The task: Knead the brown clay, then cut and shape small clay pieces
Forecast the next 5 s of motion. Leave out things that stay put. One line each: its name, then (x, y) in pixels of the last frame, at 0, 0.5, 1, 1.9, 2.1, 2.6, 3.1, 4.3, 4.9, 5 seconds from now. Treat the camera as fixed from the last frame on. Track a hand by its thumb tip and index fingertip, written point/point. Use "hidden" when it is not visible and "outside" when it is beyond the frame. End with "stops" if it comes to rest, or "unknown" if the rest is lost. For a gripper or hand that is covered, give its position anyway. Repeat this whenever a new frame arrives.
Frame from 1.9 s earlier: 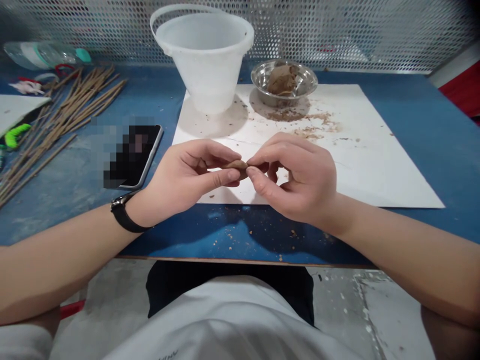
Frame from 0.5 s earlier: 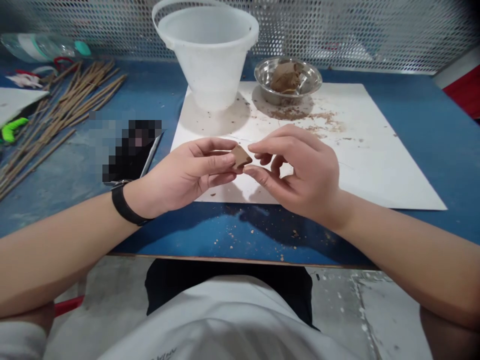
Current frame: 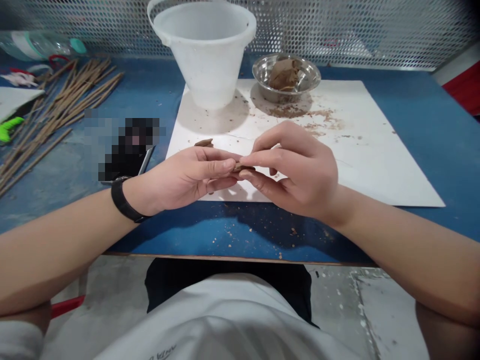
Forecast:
flat square brown clay slab: (241, 168) (242, 167) (237, 169) (237, 167) (237, 167) (229, 159) (226, 158) (227, 165) stops
left hand: (242, 163)/(246, 164) (257, 180)/(248, 177) (246, 179)/(248, 175) (247, 178)/(245, 177) (249, 177)/(242, 178) (242, 157)/(226, 167) (244, 156)/(226, 169) (244, 164)/(226, 176) (244, 166)/(226, 179) (244, 168)/(227, 179)
right hand: (247, 171)/(240, 167) (246, 167)/(242, 165) (252, 172)/(246, 173) (249, 170)/(248, 171) (252, 170)/(250, 174) (250, 190)/(233, 165) (248, 192)/(230, 168) (246, 196)/(228, 174) (246, 194)/(229, 170) (247, 195)/(231, 172)

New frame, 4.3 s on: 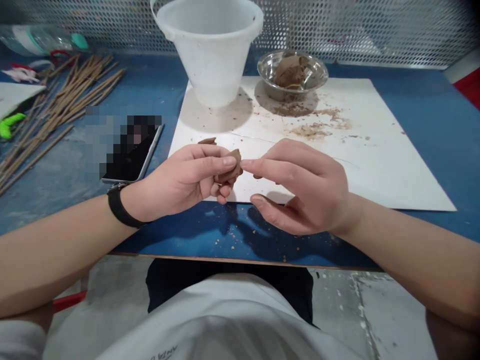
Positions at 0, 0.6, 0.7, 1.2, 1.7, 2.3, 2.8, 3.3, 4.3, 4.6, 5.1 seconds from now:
flat square brown clay slab: (233, 165) (233, 167) (233, 168) (236, 168) (237, 174) (237, 175) (238, 177) (237, 176) (238, 178) (235, 178) (241, 172)
left hand: (250, 165)/(230, 176) (250, 166)/(231, 179) (250, 169)/(231, 179) (249, 171)/(232, 179) (249, 175)/(233, 179) (248, 176)/(238, 179) (253, 177)/(239, 185) (251, 172)/(239, 177) (251, 179)/(238, 183) (248, 171)/(237, 178) (257, 179)/(247, 174)
right hand: (251, 197)/(233, 174) (252, 196)/(235, 170) (252, 196)/(237, 172) (253, 195)/(235, 169) (255, 200)/(236, 175) (256, 199)/(237, 174) (255, 199)/(237, 177) (256, 199)/(237, 176) (256, 197)/(235, 174) (256, 197)/(235, 176) (254, 168)/(250, 173)

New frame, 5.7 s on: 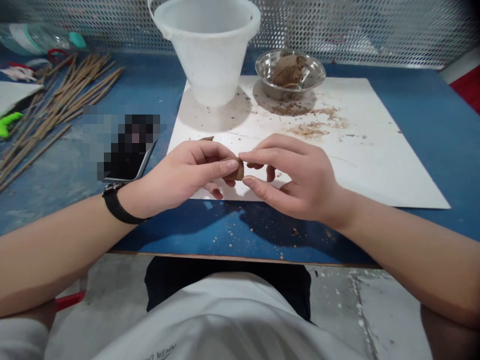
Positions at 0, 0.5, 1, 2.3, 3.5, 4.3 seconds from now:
flat square brown clay slab: (237, 169) (239, 166) (237, 168) (245, 160) stops
thin brown clay strip: hidden hidden hidden (215, 134) (209, 132) (244, 139)
left hand: (245, 165)/(238, 171) (246, 170)/(243, 168) (241, 177)/(240, 164) (221, 143)/(218, 139) (216, 144)/(210, 137) (250, 145)/(248, 140)
right hand: (249, 178)/(237, 166) (248, 166)/(245, 172) (241, 166)/(239, 165) (249, 145)/(248, 145) (249, 134)/(255, 139) (247, 146)/(241, 146)

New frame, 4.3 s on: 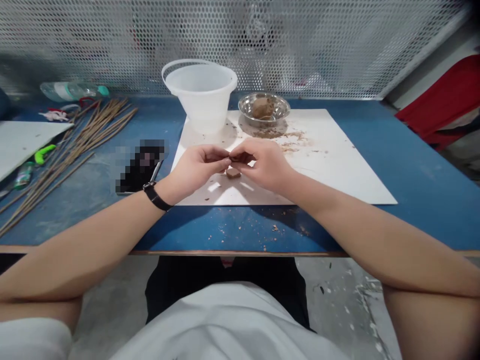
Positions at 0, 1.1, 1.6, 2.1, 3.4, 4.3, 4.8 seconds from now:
thin brown clay strip: (231, 158) hidden hidden hidden (235, 186) (236, 188) (233, 190)
left hand: (235, 162)/(234, 159) (204, 127)/(235, 119) (195, 119)/(228, 113) (201, 125)/(232, 146) (227, 194)/(224, 194) (233, 216)/(232, 191) (236, 220)/(235, 192)
right hand: (234, 163)/(229, 163) (180, 127)/(210, 108) (177, 132)/(202, 102) (199, 119)/(187, 121) (245, 191)/(241, 192) (236, 223)/(242, 191) (230, 223)/(239, 188)

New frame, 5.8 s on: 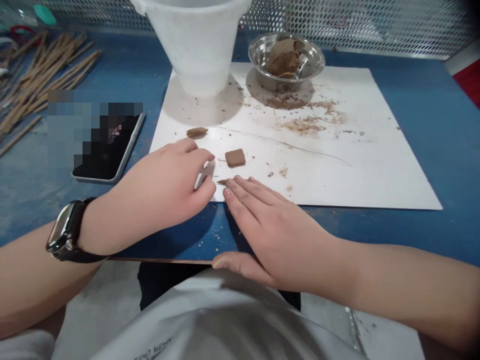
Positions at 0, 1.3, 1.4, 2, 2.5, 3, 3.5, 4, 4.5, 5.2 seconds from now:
thin brown clay strip: (227, 182) (223, 183) (221, 178) (237, 180) (236, 179) (230, 183) (224, 186) (218, 190) (234, 182) (235, 184)
left hand: (207, 174)/(208, 171) (216, 181)/(219, 186) (216, 182)/(220, 185) (231, 186)/(231, 187) (235, 184)/(231, 183) (213, 177)/(214, 174) (212, 175)/(211, 179) (214, 170)/(214, 175) (227, 184)/(225, 186) (225, 185)/(225, 183)
right hand: (211, 262)/(222, 188) (217, 239)/(218, 193) (219, 232)/(216, 193) (242, 187)/(241, 187) (245, 183)/(244, 186) (215, 248)/(217, 191) (216, 259)/(215, 190) (224, 267)/(214, 205) (242, 193)/(243, 185) (241, 200)/(235, 183)

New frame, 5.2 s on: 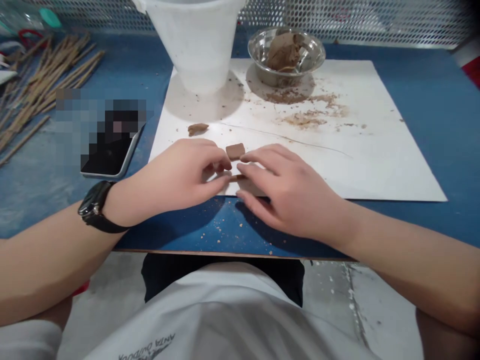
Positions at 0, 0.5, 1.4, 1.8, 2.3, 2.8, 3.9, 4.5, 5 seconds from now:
thin brown clay strip: (236, 178) (224, 180) (242, 174) (243, 169) (244, 168) (243, 173) hidden hidden hidden
left hand: (226, 179)/(226, 178) (216, 170)/(217, 174) (238, 175)/(232, 177) (239, 175)/(239, 173) (240, 171)/(239, 176) (234, 178)/(234, 181) (227, 163)/(223, 168) (223, 163)/(220, 164) (223, 164)/(219, 163)
right hand: (241, 193)/(236, 178) (221, 234)/(221, 187) (243, 181)/(245, 177) (247, 175)/(243, 176) (250, 172)/(240, 172) (258, 175)/(256, 180) (306, 157)/(306, 164) (285, 171)/(283, 140) (275, 144)/(272, 108)

